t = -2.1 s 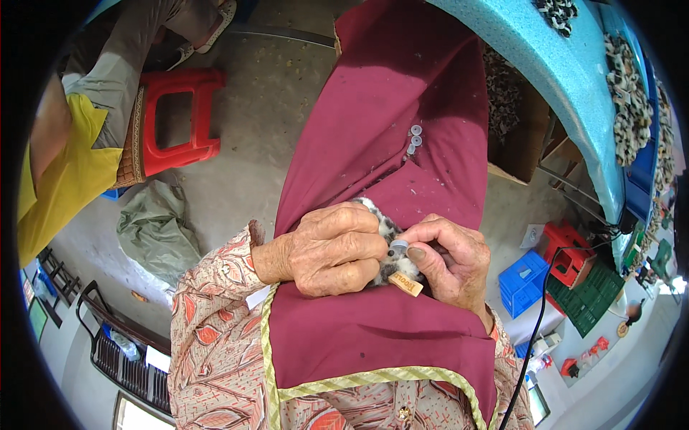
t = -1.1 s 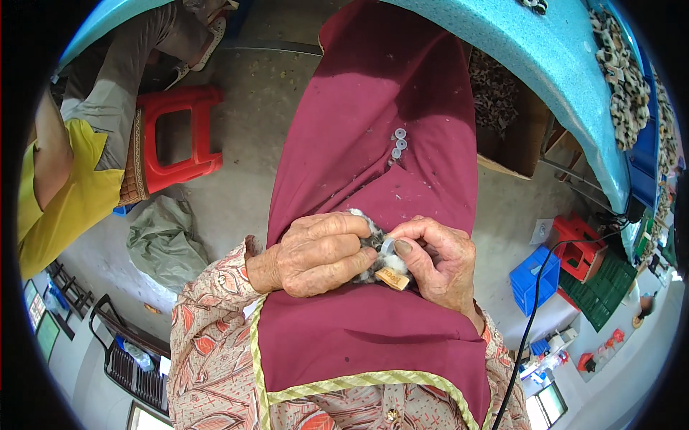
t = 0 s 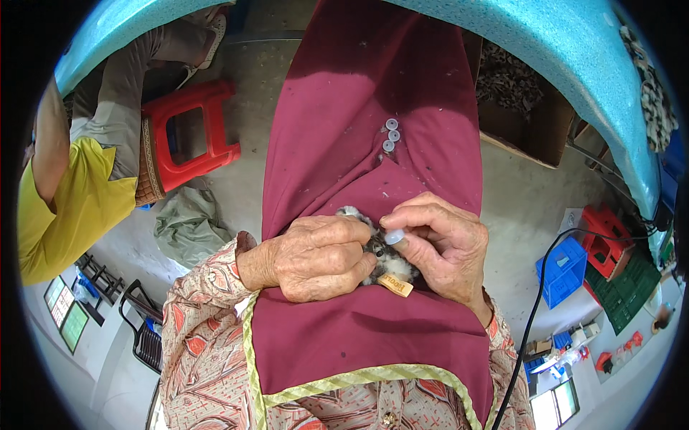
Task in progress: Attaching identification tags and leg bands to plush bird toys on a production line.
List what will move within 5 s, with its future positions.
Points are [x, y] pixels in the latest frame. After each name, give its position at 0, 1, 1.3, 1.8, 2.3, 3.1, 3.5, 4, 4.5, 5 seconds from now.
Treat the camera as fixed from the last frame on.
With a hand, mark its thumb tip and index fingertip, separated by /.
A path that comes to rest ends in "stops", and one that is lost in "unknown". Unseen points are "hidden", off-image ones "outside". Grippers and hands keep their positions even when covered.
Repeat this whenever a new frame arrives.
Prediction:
leopard-spotted plush toy with tan tag: [379, 254] [387, 256] [392, 254] [396, 243] [350, 155] [358, 166] [358, 165] [352, 172] [355, 170] [346, 165]
left hand: [351, 270]/[367, 260] [365, 252]/[378, 239] [370, 254]/[382, 238] [400, 238]/[392, 208] [354, 148]/[346, 129] [365, 161]/[352, 142] [360, 155]/[345, 135] [355, 160]/[342, 142] [354, 161]/[340, 137] [355, 159]/[335, 141]
right hand: [397, 235]/[388, 220] [398, 233]/[389, 222] [405, 235]/[396, 224] [410, 230]/[402, 221] [376, 154]/[376, 137] [340, 180]/[356, 156] [340, 174]/[353, 158] [334, 182]/[352, 159] [337, 178]/[351, 160] [338, 177]/[350, 152]

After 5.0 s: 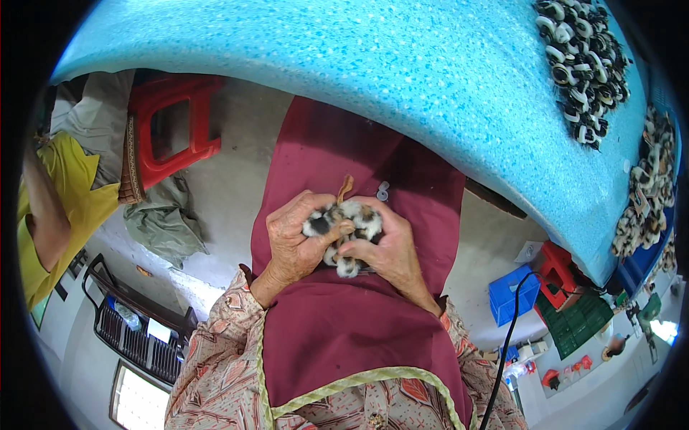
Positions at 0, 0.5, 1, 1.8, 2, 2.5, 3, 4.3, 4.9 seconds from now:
leopard-spotted plush toy with tan tag: [344, 230] [351, 252] [367, 271] [354, 259] [353, 260] [353, 253] [342, 222] [344, 221] [346, 232]
black and white plastic toy eye: hidden hidden hidden hidden hidden hidden [576, 128] [547, 256] [371, 244]
left hand: [353, 226]/[338, 205] [362, 244]/[350, 224] [362, 295]/[376, 266] [364, 266]/[367, 243] [364, 269]/[372, 243] [356, 260]/[363, 232] [343, 226]/[351, 195] [352, 223]/[357, 199] [358, 239]/[348, 224]
right hand: [337, 243]/[348, 213] [368, 241]/[364, 230] [372, 252]/[372, 237] [393, 225]/[377, 231] [390, 229]/[381, 240] [394, 237]/[393, 233] [576, 141]/[592, 123] [555, 270]/[551, 239] [376, 249]/[375, 232]

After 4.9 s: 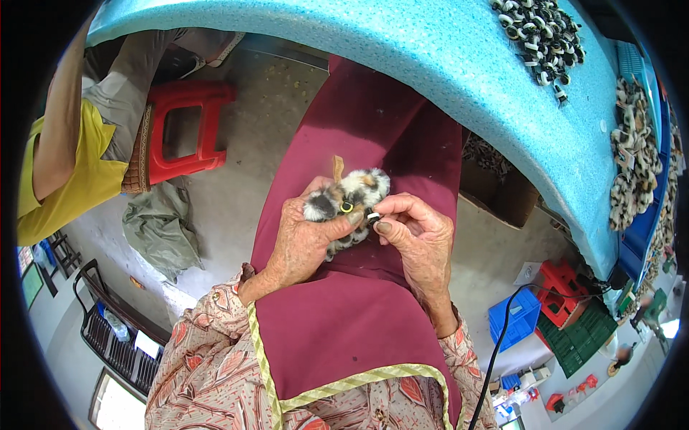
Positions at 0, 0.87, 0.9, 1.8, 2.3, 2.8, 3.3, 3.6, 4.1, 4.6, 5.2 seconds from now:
leopard-spotted plush toy with tan tag: [348, 206] [360, 246] [357, 245] [323, 301] [344, 295] [324, 294] [330, 295] [328, 294] [328, 294] [344, 267] [350, 249]
translucent plastic washer: [387, 179] [387, 179] [387, 179] [387, 179] [387, 179] [387, 174] [348, 262] [347, 261] [343, 266] hidden hidden
left hand: [359, 213]/[350, 200] [368, 274]/[364, 240] [368, 274]/[366, 241] [334, 306]/[329, 284] [356, 298]/[360, 277] [330, 296]/[344, 285] [338, 290]/[347, 281] [328, 290]/[350, 282] [327, 290]/[349, 279] [343, 258]/[355, 231] [351, 251]/[354, 227]
right hand: [377, 222]/[376, 206] [384, 232]/[378, 218] [373, 237]/[365, 223] [354, 301]/[374, 302] [410, 192]/[413, 184] [401, 179]/[400, 169] [356, 261]/[347, 246] [357, 268]/[348, 250] [357, 270]/[346, 253] [361, 245]/[361, 246] [357, 262]/[372, 247]

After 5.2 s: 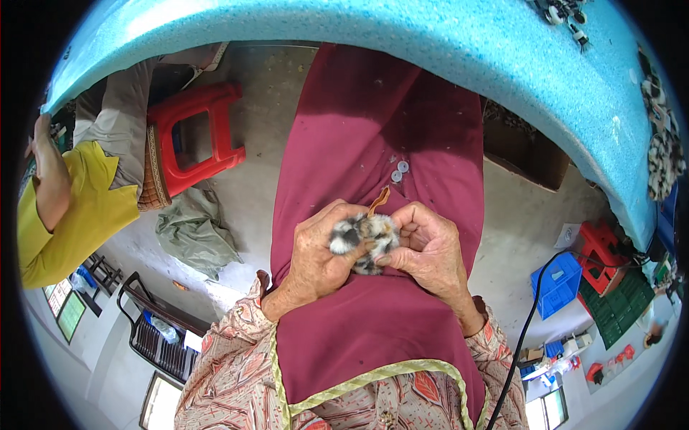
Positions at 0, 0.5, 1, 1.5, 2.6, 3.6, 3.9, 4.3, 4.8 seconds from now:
leopard-spotted plush toy with tan tag: [366, 239] [366, 245] [374, 257] [373, 260] [379, 275] [374, 272] [374, 281] [371, 274] [362, 277]
left hand: [368, 240]/[367, 215] [365, 224]/[382, 221] [384, 269]/[386, 239] [368, 263]/[354, 236] [384, 294]/[370, 257] [376, 285]/[380, 269] [371, 288]/[374, 278] [373, 268]/[373, 264] [327, 291]/[335, 280]
right hand: [375, 252]/[390, 234] [403, 226]/[417, 215] [405, 237]/[423, 227] [407, 259]/[423, 260] [404, 257]/[407, 253] [396, 244]/[396, 239] [399, 247]/[400, 245] [386, 268]/[392, 250] [389, 290]/[389, 288]

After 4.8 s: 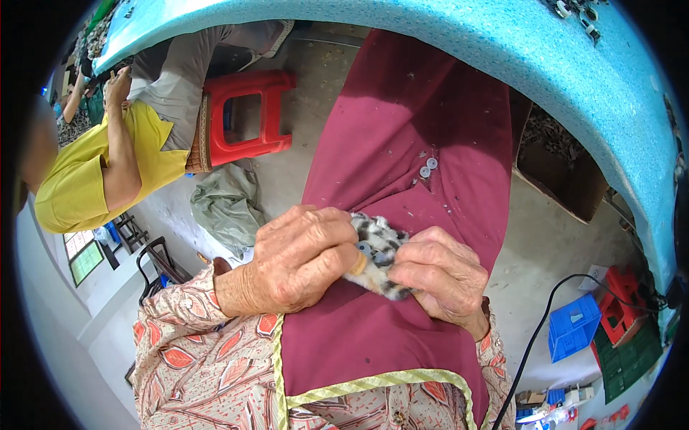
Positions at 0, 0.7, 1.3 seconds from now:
leopard-spotted plush toy with tan tag: [377, 256] [384, 269] [394, 250]
translucent plastic washer: [364, 248] [381, 270] hidden
left hand: [340, 264]/[350, 251] [349, 290]/[354, 278] [366, 267]/[385, 253]
right hand: [401, 276]/[400, 270] [394, 259]/[396, 236] [395, 226]/[411, 212]

